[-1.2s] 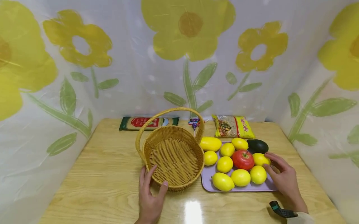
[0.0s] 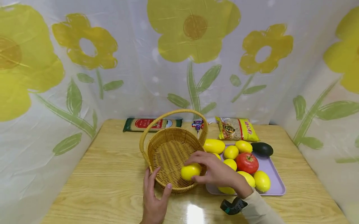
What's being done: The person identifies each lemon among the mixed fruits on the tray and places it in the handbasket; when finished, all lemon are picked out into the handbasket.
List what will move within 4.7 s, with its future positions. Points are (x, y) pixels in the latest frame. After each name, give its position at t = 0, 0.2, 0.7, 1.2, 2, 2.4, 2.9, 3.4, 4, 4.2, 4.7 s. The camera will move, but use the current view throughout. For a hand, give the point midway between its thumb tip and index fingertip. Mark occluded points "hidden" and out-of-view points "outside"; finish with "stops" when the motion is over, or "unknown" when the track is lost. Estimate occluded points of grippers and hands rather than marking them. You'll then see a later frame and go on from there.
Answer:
yellow lemon: (191, 172) (180, 180) (167, 147) stops
yellow lemon: (244, 147) (244, 147) (244, 147) (240, 147) (221, 149) (189, 171) (189, 157) stops
right hand: (184, 170) (178, 176) (235, 139) (232, 144) (215, 147) (184, 169) (190, 166) (244, 165) (256, 174) (257, 176) (261, 180)

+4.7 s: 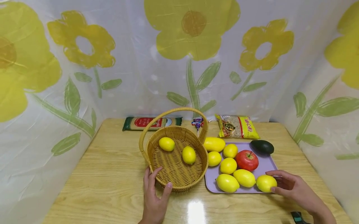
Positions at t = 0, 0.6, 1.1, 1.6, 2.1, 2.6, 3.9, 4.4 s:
yellow lemon: (266, 184) (267, 177) (202, 170) (163, 164) stops
yellow lemon: (231, 151) (231, 151) (231, 151) (231, 151) (231, 151) (231, 151) (173, 179) (173, 179)
right hand: (261, 178) (260, 171) (196, 168) (192, 159) (226, 148) (225, 150) (186, 174) (234, 172)

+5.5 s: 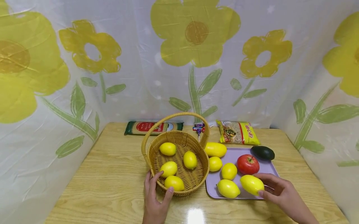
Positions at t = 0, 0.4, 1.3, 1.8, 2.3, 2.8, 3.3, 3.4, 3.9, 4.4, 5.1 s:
yellow lemon: (252, 185) (226, 175) (177, 181) (172, 176) stops
yellow lemon: (228, 189) (228, 189) (228, 189) (228, 189) (228, 189) (230, 188) (210, 176) (203, 175) (177, 181) (185, 183) (185, 183)
right hand: (249, 181) (225, 172) (173, 177) (221, 175) (232, 183) (228, 184) (208, 172) (199, 172) (174, 178) (209, 173) (223, 169)

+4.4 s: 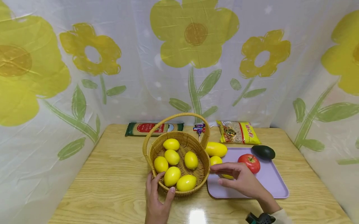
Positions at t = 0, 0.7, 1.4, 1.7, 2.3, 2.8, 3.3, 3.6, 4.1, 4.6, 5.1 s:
yellow lemon: (229, 172) (229, 171) (228, 175) (220, 170) (193, 167) (188, 167) stops
yellow lemon: (215, 163) (215, 163) (215, 163) (215, 163) (215, 163) (215, 163) (215, 163) (216, 167) (220, 157) (197, 170) (197, 172)
right hand: (211, 173) (224, 169) (223, 172) (216, 166) (188, 165) (213, 152) (214, 159) (210, 165) (214, 155) (190, 167) (194, 161)

